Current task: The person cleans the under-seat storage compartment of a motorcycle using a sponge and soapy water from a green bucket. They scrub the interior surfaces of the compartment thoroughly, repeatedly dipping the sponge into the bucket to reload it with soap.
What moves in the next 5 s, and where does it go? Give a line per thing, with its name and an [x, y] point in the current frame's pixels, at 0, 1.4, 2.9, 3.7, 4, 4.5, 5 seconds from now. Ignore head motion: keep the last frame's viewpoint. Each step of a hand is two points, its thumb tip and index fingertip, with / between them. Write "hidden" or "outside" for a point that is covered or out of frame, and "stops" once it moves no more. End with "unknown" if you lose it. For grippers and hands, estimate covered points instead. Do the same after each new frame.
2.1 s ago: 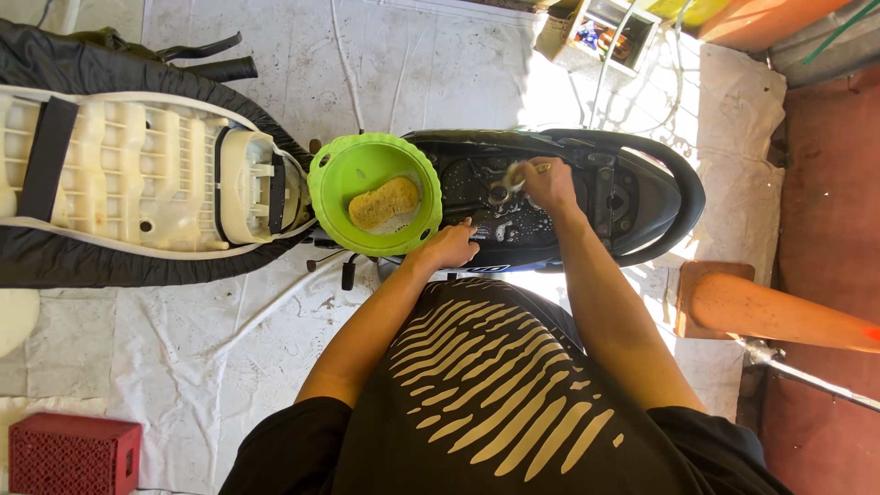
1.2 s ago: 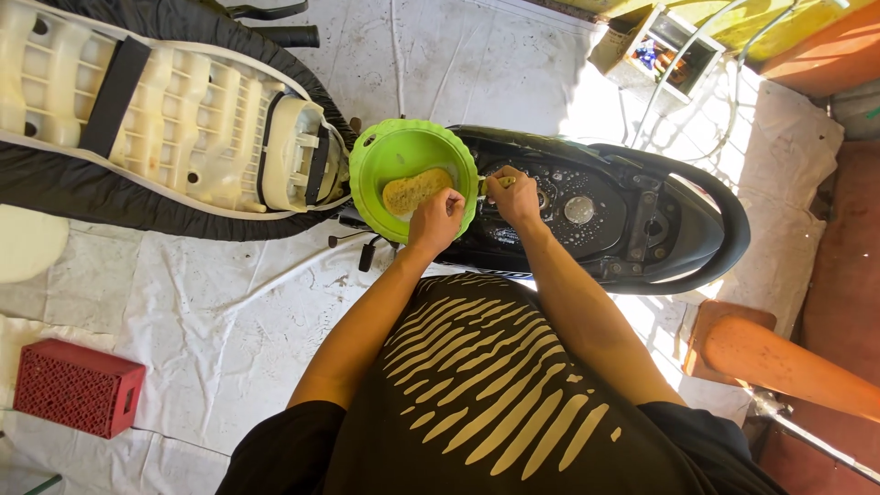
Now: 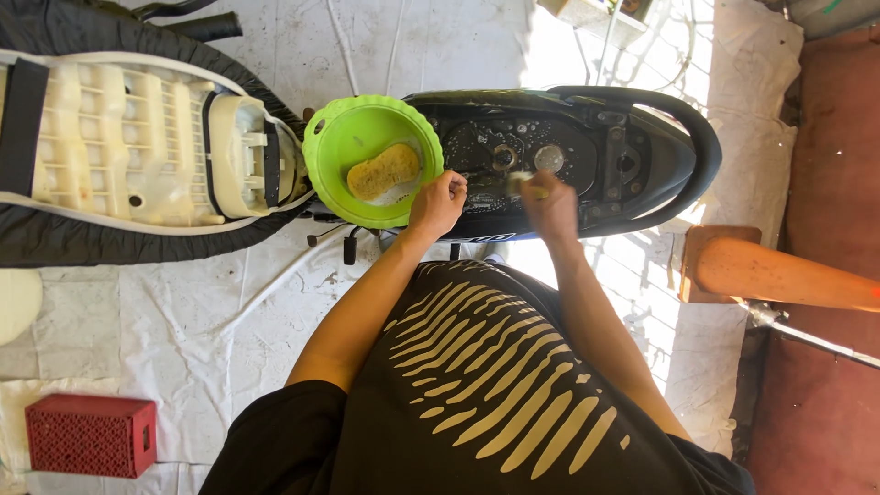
small yellow-handled brush: [525, 186] [563, 131] [407, 198] [419, 191] [424, 184] [431, 175] [476, 166]
left hand: [462, 190]/[464, 186] [483, 211]/[481, 196] [430, 240]/[436, 237] [423, 252]/[429, 244] [433, 240]/[438, 232] [444, 226]/[446, 219] [435, 232]/[442, 225]
right hand: [530, 184]/[535, 188] [554, 134]/[556, 133] [410, 203]/[405, 193] [422, 199]/[419, 194] [426, 193]/[422, 184] [437, 190]/[432, 178] [485, 164]/[479, 164]

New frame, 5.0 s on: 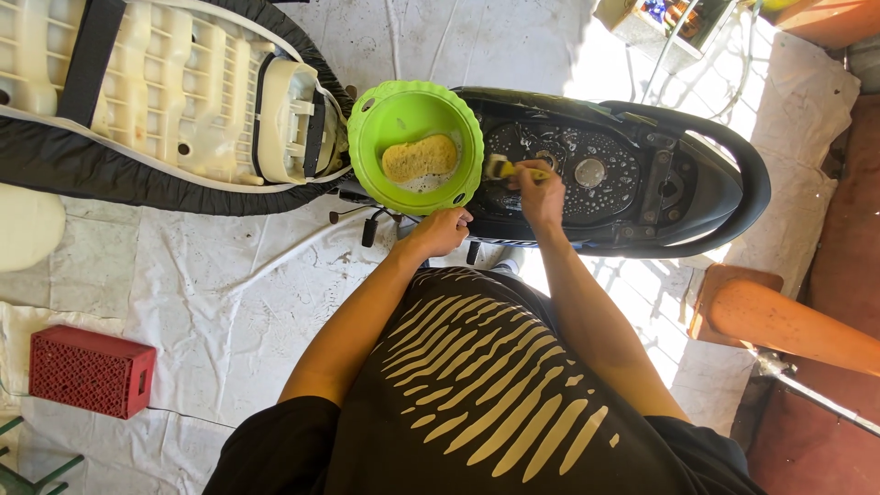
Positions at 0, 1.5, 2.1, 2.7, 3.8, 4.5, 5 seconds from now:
small yellow-handled brush: [513, 169] [571, 216] [627, 212] [622, 212] [551, 209] [536, 216] [523, 191]
left hand: [460, 228]/[467, 222] [463, 234]/[472, 230] [500, 223]/[512, 214] [501, 222]/[506, 202] [497, 232]/[497, 206] [494, 231]/[497, 204] [484, 234]/[484, 220]
right hand: [523, 168]/[516, 167] [561, 218]/[563, 214] [615, 217]/[616, 210] [614, 210]/[612, 213] [564, 208]/[560, 207] [543, 209]/[540, 209] [518, 197]/[517, 198]

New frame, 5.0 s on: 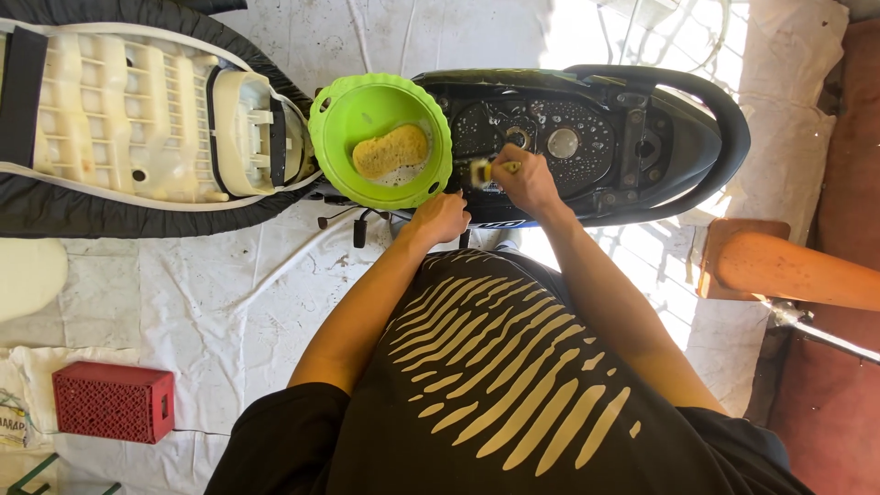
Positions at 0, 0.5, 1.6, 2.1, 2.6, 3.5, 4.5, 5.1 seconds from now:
small yellow-handled brush: [492, 170] [493, 156] [464, 179] [518, 160] [480, 116] [479, 92] [451, 181] [501, 186]
left hand: [461, 219]/[462, 205] [441, 207]/[451, 204] [445, 202]/[454, 201] [445, 203]/[453, 200] [431, 208]/[441, 204] [441, 184]/[454, 154] [435, 197]/[441, 173] [447, 206]/[456, 185]
right hand: [488, 177]/[488, 179] [495, 164]/[491, 161] [462, 181]/[463, 179] [526, 157]/[522, 154] [481, 105]/[482, 107] [477, 87]/[480, 87] [449, 177]/[449, 177] [503, 192]/[497, 188]

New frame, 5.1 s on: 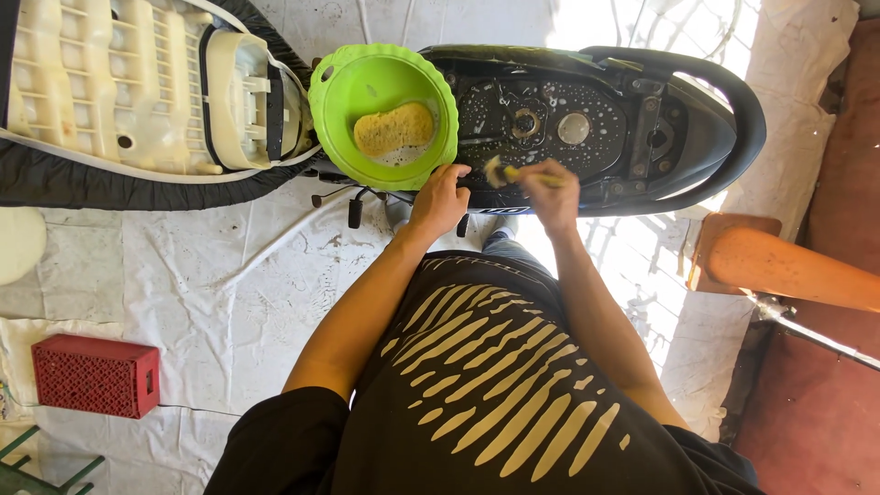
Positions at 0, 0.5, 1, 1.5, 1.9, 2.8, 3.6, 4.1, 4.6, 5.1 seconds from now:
small yellow-handled brush: [516, 175] [505, 172] [561, 163] [607, 112] [542, 95] [518, 92] [599, 120] [587, 118] [555, 124] [555, 128]
left hand: [458, 193]/[468, 171] [478, 190]/[483, 163] [484, 195]/[483, 163] [494, 185]/[497, 159] [494, 181]/[496, 160] [491, 165]/[502, 150] [501, 128]/[487, 108] [499, 133]/[505, 106] [493, 139]/[503, 115] [493, 148]/[504, 122]
right hand: [517, 181]/[512, 177] [505, 173]/[505, 171] [553, 164]/[552, 163] [599, 109]/[601, 106] [543, 92]/[544, 95] [514, 88]/[517, 85] [598, 120]/[598, 115] [564, 111]/[553, 106] [518, 121]/[513, 122] [515, 127]/[524, 121]

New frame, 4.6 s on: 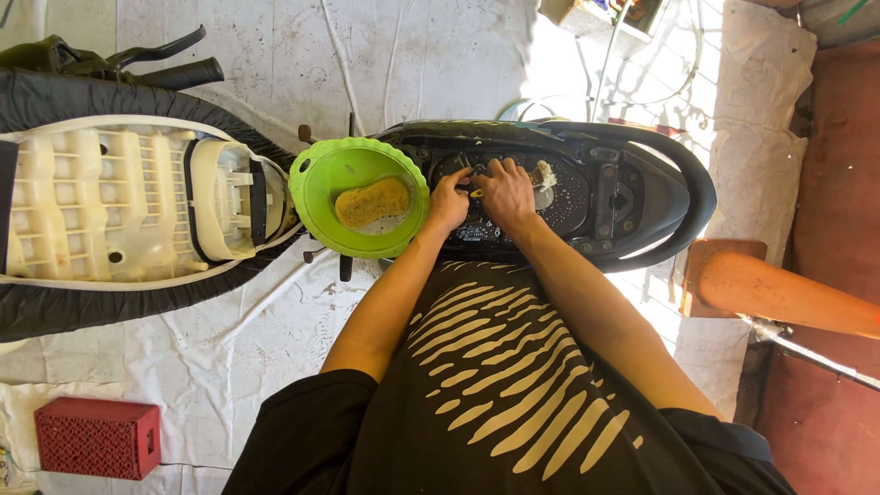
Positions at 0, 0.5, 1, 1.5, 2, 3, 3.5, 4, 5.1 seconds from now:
small yellow-handled brush: [517, 183] [519, 184] [523, 186] [522, 175] [513, 184] [500, 242] [393, 248] [398, 240] [578, 193]
left hand: [463, 193]/[471, 170] [464, 200]/[473, 175] [467, 198]/[473, 175] [465, 203]/[474, 174] [472, 210]/[477, 183] [446, 271]/[457, 241] [402, 289]/[408, 268] [397, 292]/[406, 271] [482, 242]/[494, 216]
right hand: [481, 182]/[478, 182] [481, 184]/[489, 179] [480, 188]/[493, 181] [488, 179]/[497, 173] [510, 174]/[512, 183] [500, 235]/[506, 240] [393, 255]/[395, 242] [397, 250]/[398, 241] [579, 197]/[575, 192]

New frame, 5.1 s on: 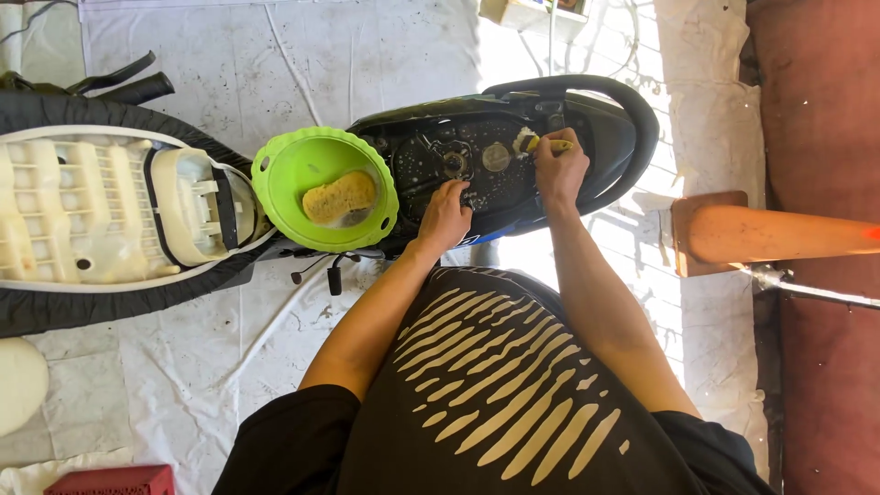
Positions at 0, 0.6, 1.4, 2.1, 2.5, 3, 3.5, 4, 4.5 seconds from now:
small yellow-handled brush: [540, 143] [481, 134] [425, 134] [449, 117] [464, 113] [467, 117] [469, 99] [446, 113] [501, 108]
left hand: [462, 211]/[469, 186] [455, 227]/[457, 199] [459, 228]/[465, 205] [466, 227]/[469, 205] [464, 229]/[467, 209] [459, 233]/[462, 215] [454, 233]/[463, 217] stops
right hand: [541, 146]/[537, 143] [486, 121]/[485, 121] [421, 143]/[418, 137] [452, 116]/[447, 119] [470, 104]/[469, 103] [464, 125]/[459, 119] [464, 102]/[479, 101] [444, 116]/[447, 119] [497, 107]/[498, 110]

